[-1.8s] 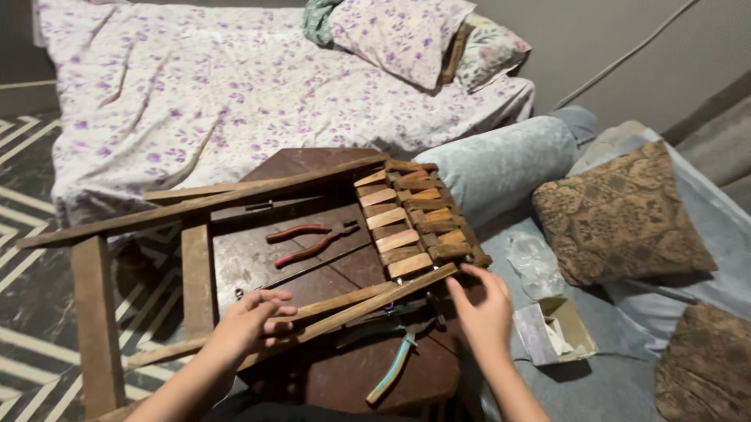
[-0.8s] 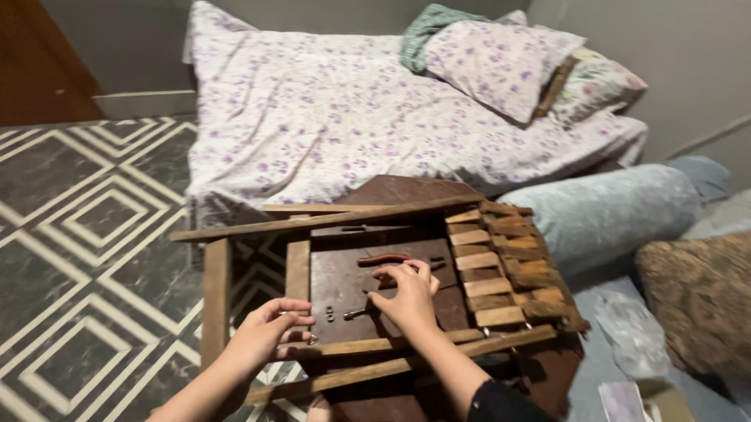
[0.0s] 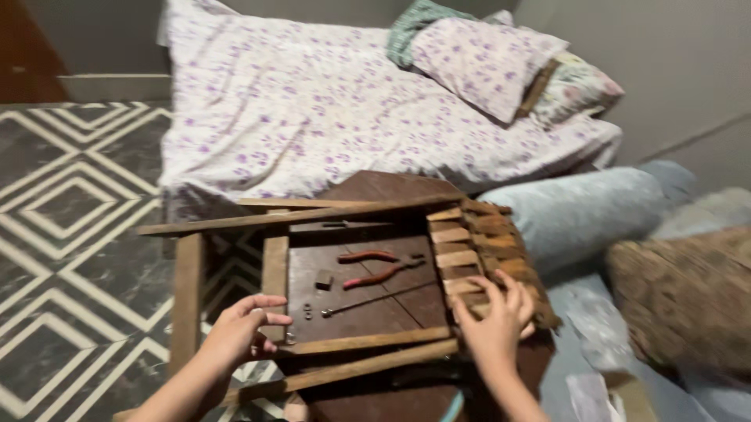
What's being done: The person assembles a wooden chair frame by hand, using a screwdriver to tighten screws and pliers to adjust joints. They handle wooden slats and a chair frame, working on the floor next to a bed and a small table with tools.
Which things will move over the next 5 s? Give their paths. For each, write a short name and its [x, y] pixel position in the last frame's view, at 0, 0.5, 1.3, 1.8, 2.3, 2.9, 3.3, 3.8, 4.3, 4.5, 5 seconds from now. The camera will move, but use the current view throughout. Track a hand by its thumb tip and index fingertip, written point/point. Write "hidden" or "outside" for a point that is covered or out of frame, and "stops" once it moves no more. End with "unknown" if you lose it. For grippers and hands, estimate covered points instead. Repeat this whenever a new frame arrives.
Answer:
small wooden block: hidden [497, 266] [368, 257] [369, 267] stops
small wooden block: hidden hidden hidden hidden hidden [476, 227] [394, 295] [395, 313] stops
small dark wooden block: hidden hidden hidden hidden hidden hidden hidden hidden [470, 204] [448, 206] [415, 300]
left hand: [266, 311]/[283, 303] [325, 299]/[341, 287] [246, 316]/[260, 309] [265, 316]/[274, 308] [309, 307]/[318, 303] [286, 317]/[296, 312] [275, 325]/[284, 318] [265, 332]/[275, 322] [259, 333]/[270, 325] stops
right hand: [453, 302]/[473, 282] [487, 269]/[505, 272] [362, 262]/[376, 254] [397, 252]/[402, 245] [518, 259]/[533, 252] [467, 229]/[484, 228] [394, 306]/[401, 289] [420, 253]/[437, 229] [460, 208]/[476, 207] [439, 219]/[454, 211] [417, 317]/[416, 291]

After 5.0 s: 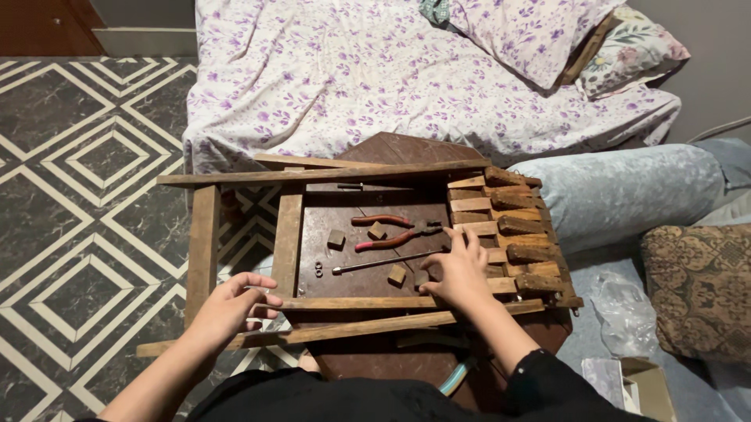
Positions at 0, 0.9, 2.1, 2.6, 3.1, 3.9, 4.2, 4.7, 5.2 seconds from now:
wooden leg frame (two long legs with crossbar): [203, 258] [164, 285] outside outside outside hidden hidden outside outside
small dark wooden block: [421, 279] [425, 301] stops
left hand: [261, 293]/[272, 287] [190, 271]/[179, 274] outside outside outside outside outside outside outside
right hand: [422, 295]/[424, 269] [466, 313]/[466, 312] [263, 343]/[270, 344] [168, 389]/[184, 401] outside [32, 371]/[54, 324] [90, 372]/[127, 338] [167, 286]/[151, 271] outside/[222, 40]

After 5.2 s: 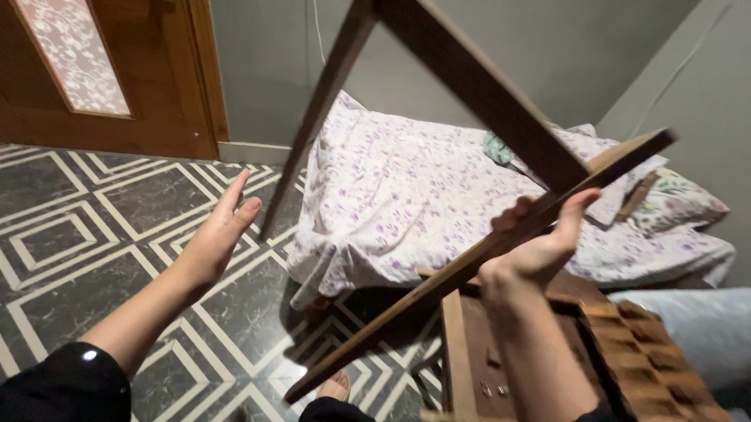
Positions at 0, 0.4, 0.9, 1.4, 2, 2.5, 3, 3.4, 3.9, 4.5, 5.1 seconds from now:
wooden leg frame (two long legs with crossbar): [483, 94] [527, 0] [357, 154] [346, 181] [338, 185] [336, 195] [341, 186] [327, 180] [340, 159] [371, 174] [351, 190]
left hand: [255, 201]/[246, 172] [277, 150]/[267, 131] [300, 129]/[297, 140] [348, 116]/[354, 114] [385, 81]/[388, 81] [395, 79]/[396, 81] [388, 86]/[389, 89] [378, 82]/[377, 87] [399, 174]/[385, 185] [429, 207]/[423, 217] [391, 215]/[386, 223]
right hand: [603, 195]/[543, 209] [598, 34]/[578, 49] [380, 131]/[386, 126] [364, 177]/[375, 154] [392, 205]/[398, 181] [375, 206]/[382, 191] [366, 196]/[382, 169] [397, 211]/[420, 200] outside outside outside

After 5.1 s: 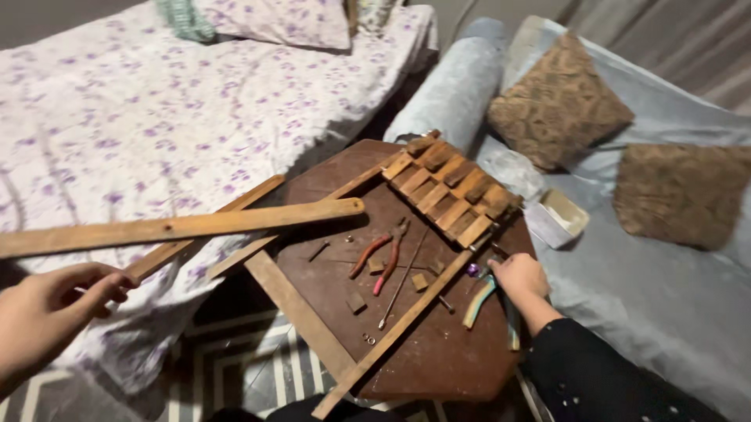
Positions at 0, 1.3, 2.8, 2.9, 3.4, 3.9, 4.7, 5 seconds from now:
wooden leg frame (two long legs with crossbar): [9, 270] [9, 270] outside outside outside outside outside outside
green-handled screwdriver: [488, 270] [476, 270] [19, 207] [9, 206] outside outside outside outside
left hand: [119, 277]/[125, 284] [78, 395]/[88, 391] outside outside outside outside stops
right hand: [492, 265]/[505, 271] [475, 262]/[463, 260] outside/[28, 212] outside/[16, 210] outside/[20, 212] [6, 216]/[6, 214] outside/[12, 215] outside/[8, 217]

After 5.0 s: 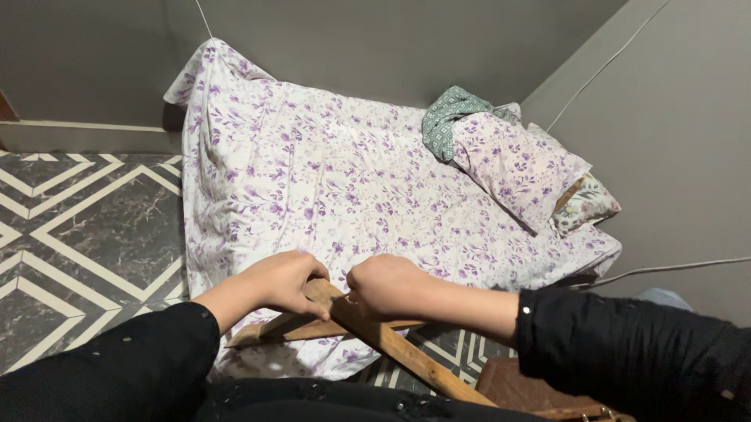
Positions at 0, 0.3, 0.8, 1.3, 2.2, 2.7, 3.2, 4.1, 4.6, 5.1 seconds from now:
wooden leg frame (two long legs with crossbar): [285, 320] [285, 320] [290, 324] [290, 313] [302, 157] [345, 102] [375, 144] [385, 185] [371, 126] [396, 148]
green-handled screwdriver: [347, 295] [348, 295] [352, 295] [410, 289] [475, 188] [500, 135] [538, 123] [630, 92] [628, 151] [464, 251]
left hand: [320, 323]/[317, 291] [321, 324]/[318, 292] [327, 324]/[321, 293] [335, 323]/[317, 287] [334, 139]/[309, 155] [429, 66]/[382, 121] [467, 133]/[420, 173] [434, 165]/[414, 193] [411, 91]/[401, 122] [453, 110]/[441, 144]
right hand: [355, 304]/[364, 297] [367, 302]/[370, 296] [363, 301]/[373, 295] [393, 299]/[407, 306] [448, 203]/[460, 191] [460, 149]/[479, 131] [477, 110]/[456, 122] [558, 114]/[614, 82] [547, 153]/[557, 136] [470, 223]/[466, 247]

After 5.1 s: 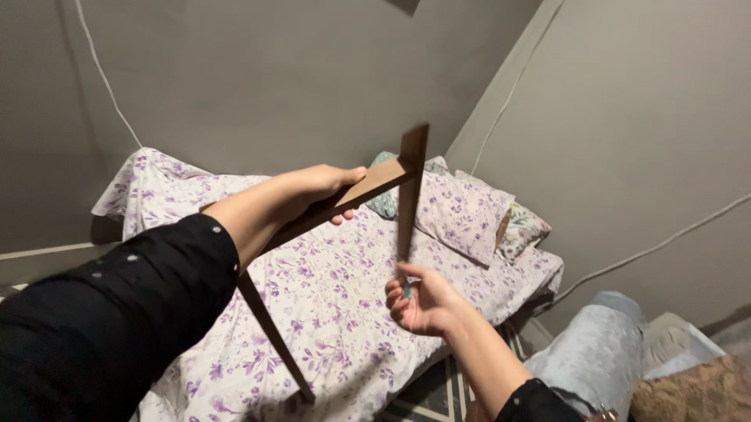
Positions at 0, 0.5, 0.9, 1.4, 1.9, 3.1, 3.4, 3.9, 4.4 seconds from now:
wooden leg frame (two long legs with crossbar): [323, 209] [321, 234] [341, 243] [387, 268] [397, 225] [349, 185] [316, 189] [277, 208] [189, 214]
green-handled screwdriver: [406, 287] [446, 265] [445, 241] [476, 187] [529, 159] [558, 187] [543, 250] [430, 358] [364, 303]
left hand: [361, 169]/[361, 198] [361, 193]/[350, 232] [403, 243]/[363, 232] [409, 291]/[418, 260] [410, 240]/[422, 229] [369, 202]/[368, 193] [337, 202]/[338, 192] [297, 224]/[308, 210] [209, 230]/[211, 206]
right hand: [406, 261]/[406, 283] [453, 223]/[428, 264] [446, 187]/[422, 245] [445, 202]/[431, 206] [493, 178]/[511, 151] [525, 208]/[542, 193] [508, 262]/[528, 249] [402, 403]/[420, 345] [337, 338]/[358, 301]

